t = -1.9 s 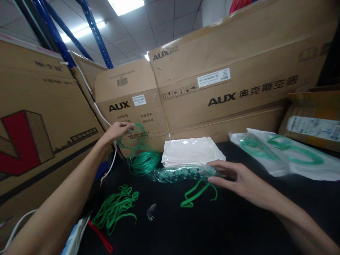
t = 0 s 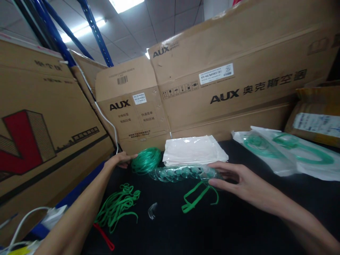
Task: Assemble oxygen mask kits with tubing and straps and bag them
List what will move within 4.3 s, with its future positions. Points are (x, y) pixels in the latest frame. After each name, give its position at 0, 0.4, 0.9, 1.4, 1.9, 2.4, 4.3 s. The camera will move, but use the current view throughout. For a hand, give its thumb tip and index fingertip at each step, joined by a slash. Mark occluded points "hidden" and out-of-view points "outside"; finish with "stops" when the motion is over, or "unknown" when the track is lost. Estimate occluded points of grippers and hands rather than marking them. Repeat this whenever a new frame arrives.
coiled green oxygen tubing: hidden hidden (134, 129) (132, 124) (123, 106) (115, 108) (143, 150)
clear oxygen mask with green strap: (214, 174) (214, 174) (220, 175) (228, 167) (231, 174) (222, 172) hidden
left hand: (135, 156)/(133, 157) (137, 155)/(135, 154) (127, 113)/(127, 116) (121, 108)/(121, 112) (113, 85)/(111, 89) (99, 68)/(103, 76) (133, 146)/(131, 146)
right hand: (207, 182)/(201, 171) (207, 182)/(201, 173) (216, 164)/(217, 168) (220, 161)/(220, 160) (215, 165)/(218, 175) (204, 162)/(211, 176) unknown

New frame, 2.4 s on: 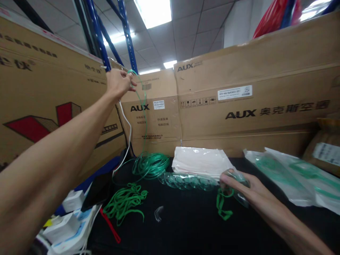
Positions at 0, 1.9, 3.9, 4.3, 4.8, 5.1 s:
coiled green oxygen tubing: (138, 110) (153, 152) (167, 132) (218, 219) (212, 212) (213, 211)
clear oxygen mask with green strap: (235, 186) hidden (261, 157) outside (233, 229) (237, 237)
left hand: (134, 75)/(135, 82) (145, 146)/(143, 145) (179, 112)/(173, 115) outside (214, 220)/(218, 218) (208, 220)/(215, 219)

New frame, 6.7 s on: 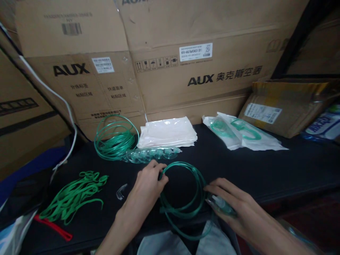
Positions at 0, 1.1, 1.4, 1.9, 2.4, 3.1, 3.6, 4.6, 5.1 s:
coiled green oxygen tubing: (183, 197) (177, 202) (177, 200) (187, 202) (188, 207) (178, 202) (176, 193) (176, 186) (175, 186)
clear oxygen mask with green strap: (222, 204) (209, 179) (193, 176) (199, 169) (197, 169) (185, 170) (193, 158) (183, 161) (184, 161)
left hand: (162, 176)/(168, 169) (166, 186)/(169, 180) (174, 246)/(182, 233) (143, 203)/(160, 205) (166, 184)/(173, 175) (164, 174)/(168, 171) (157, 169)/(162, 164) (161, 167)/(166, 159) (161, 167)/(167, 160)
right hand: (213, 202)/(198, 191) (197, 178)/(201, 186) (192, 179)/(192, 180) (196, 173)/(193, 172) (195, 173)/(194, 174) (178, 177)/(178, 172) (178, 157)/(189, 157) (173, 167)/(170, 161) (172, 169)/(169, 164)

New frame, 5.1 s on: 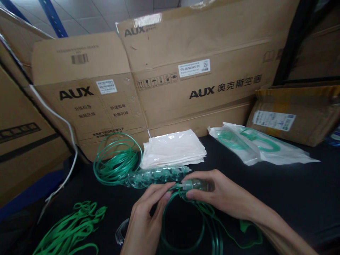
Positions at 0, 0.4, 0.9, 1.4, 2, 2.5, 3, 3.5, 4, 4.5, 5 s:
coiled green oxygen tubing: (191, 221) (188, 227) (185, 237) (187, 240) (188, 236) (188, 242) (186, 244) (168, 241) (171, 248) outside outside
clear oxygen mask with green strap: (198, 186) (198, 192) (194, 195) (196, 201) (194, 189) (195, 195) (192, 198) (186, 203) (205, 221) (199, 206) (199, 207)
left hand: (170, 194)/(177, 184) (174, 197)/(179, 191) (174, 199)/(180, 198) (174, 205)/(181, 211) (171, 196)/(175, 193) (172, 201)/(178, 202) (170, 201)/(176, 211) (165, 212)/(166, 195) (164, 207)/(163, 207) (175, 227)/(181, 218) (183, 226)/(183, 223)
right hand: (184, 198)/(179, 190) (184, 209)/(184, 196) (186, 214)/(193, 197) (188, 219)/(194, 203) (183, 205)/(189, 193) (185, 211)/(190, 198) (180, 218)/(187, 204) (183, 226)/(175, 201) outside/(216, 253) unknown

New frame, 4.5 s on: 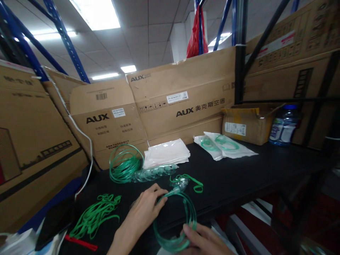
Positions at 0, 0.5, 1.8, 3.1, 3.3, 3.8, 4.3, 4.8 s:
coiled green oxygen tubing: (175, 221) (179, 220) (206, 194) (218, 200) (227, 218) (224, 241) (216, 240) (210, 229)
clear oxygen mask with green strap: (181, 184) (179, 182) (209, 169) (221, 171) (235, 189) (220, 204) (211, 198) (205, 191)
white and clear packaging bag: hidden hidden (166, 153) (170, 152) (183, 173) (187, 178) (183, 178) (179, 177)
left hand: (166, 196)/(170, 193) (171, 195)/(172, 195) (191, 146)/(186, 143) (180, 153)/(179, 149) (184, 184)/(188, 179) (200, 194)/(201, 199) (199, 194)/(204, 189) (195, 189)/(200, 178)

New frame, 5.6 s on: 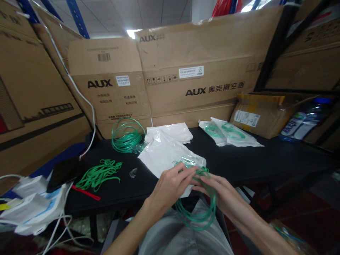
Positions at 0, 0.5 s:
coiled green oxygen tubing: (195, 201) (193, 192)
clear oxygen mask with green strap: (190, 167) (182, 166)
right hand: (197, 174)/(192, 176) (204, 178)/(194, 176)

